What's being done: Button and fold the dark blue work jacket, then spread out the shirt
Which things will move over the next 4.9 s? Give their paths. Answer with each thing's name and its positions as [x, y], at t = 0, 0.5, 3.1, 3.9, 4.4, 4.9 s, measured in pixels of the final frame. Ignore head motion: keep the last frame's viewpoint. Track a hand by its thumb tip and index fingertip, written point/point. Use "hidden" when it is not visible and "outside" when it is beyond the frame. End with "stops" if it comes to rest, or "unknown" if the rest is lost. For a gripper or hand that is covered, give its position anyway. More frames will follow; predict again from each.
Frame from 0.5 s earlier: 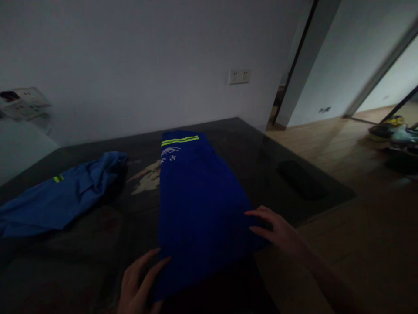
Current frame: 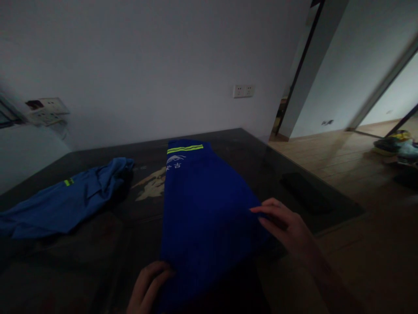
dark blue work jacket: [206, 214] [207, 219] [208, 204] stops
right hand: [259, 220]/[249, 214] [261, 229]/[256, 224] [203, 167]/[206, 160] [200, 158]/[203, 151] [202, 164]/[203, 159] [208, 182]/[202, 175]

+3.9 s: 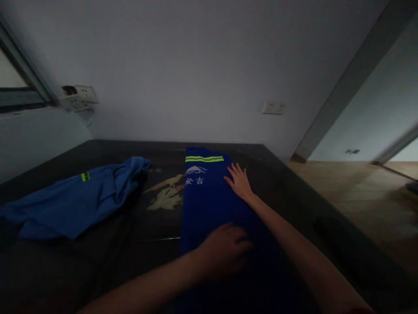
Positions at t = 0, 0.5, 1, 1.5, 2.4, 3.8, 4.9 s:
left hand: [247, 258]/[254, 243] [209, 275]/[219, 249] outside/[214, 297] outside [200, 181]/[196, 173] [199, 204]/[203, 194] outside
right hand: [224, 177]/[226, 167] [222, 182]/[223, 174] [234, 212]/[227, 200] [244, 240]/[235, 223] [245, 240]/[236, 223] [241, 232]/[233, 218] outside/[271, 297]

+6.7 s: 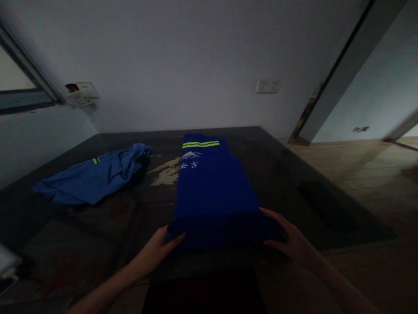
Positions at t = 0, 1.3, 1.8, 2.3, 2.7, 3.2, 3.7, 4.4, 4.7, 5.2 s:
dark blue work jacket: [214, 194] [220, 213] [231, 210] [243, 207] [218, 188] [214, 200] [211, 197] stops
left hand: [184, 233]/[186, 229] [165, 281]/[170, 273] unknown

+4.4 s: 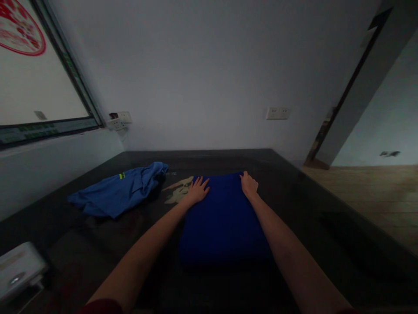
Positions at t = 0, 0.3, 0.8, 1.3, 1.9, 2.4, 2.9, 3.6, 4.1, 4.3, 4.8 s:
left hand: [210, 187]/[209, 179] [210, 187]/[208, 179] [210, 188]/[207, 179] [205, 186]/[205, 180] [207, 199]/[203, 188] [187, 207]/[189, 198] [187, 257]/[192, 239] [179, 267]/[182, 242] [188, 258]/[193, 242] [182, 262]/[186, 242] [181, 271]/[188, 258]
right hand: [241, 175]/[244, 175] [241, 177]/[244, 177] [241, 177]/[244, 177] [246, 167]/[243, 166] [230, 190]/[231, 184] [207, 181]/[206, 173] [190, 186]/[196, 179] [189, 186]/[196, 179] unknown

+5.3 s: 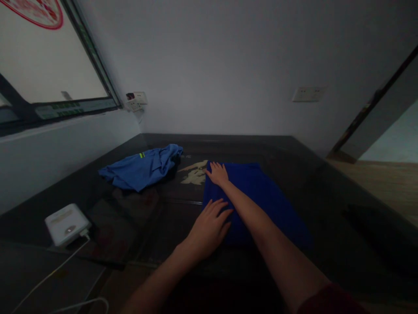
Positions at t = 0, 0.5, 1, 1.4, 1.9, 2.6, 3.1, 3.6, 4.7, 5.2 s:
left hand: [226, 225]/[233, 212] [233, 232]/[232, 209] [228, 225]/[228, 207] [229, 214]/[232, 202] [231, 218]/[235, 203] [193, 212]/[193, 209] [199, 240]/[199, 233] [203, 234]/[196, 226] [212, 212]/[219, 205] [227, 224]/[235, 209]
right hand: [205, 169]/[211, 163] [206, 169]/[211, 163] [208, 166]/[210, 159] [235, 194]/[229, 184] [267, 228]/[261, 207] [317, 248]/[317, 247] [308, 244]/[311, 242] [314, 240]/[317, 244] [320, 204]/[314, 200] [246, 172]/[249, 167]

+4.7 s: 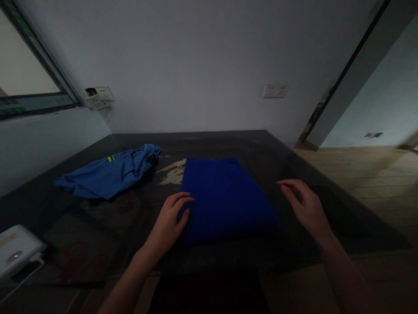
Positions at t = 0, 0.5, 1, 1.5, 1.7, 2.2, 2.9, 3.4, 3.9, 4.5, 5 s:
left hand: [187, 209]/[194, 202] [204, 219]/[212, 203] [204, 219]/[211, 203] [203, 222]/[214, 209] [207, 229]/[217, 210] [209, 231]/[217, 210] [200, 215]/[207, 206] [202, 217]/[208, 202] [192, 207]/[194, 188] [181, 173]/[182, 171] [186, 172]/[187, 172]
right hand: [280, 188]/[277, 185] [223, 167]/[226, 162] [221, 169]/[224, 163] [197, 167]/[196, 160] [186, 170]/[188, 163] [187, 171]/[188, 163] [210, 176]/[210, 165] [231, 192]/[233, 180] [248, 181]/[245, 174] [252, 187]/[252, 183] [250, 190]/[245, 189]

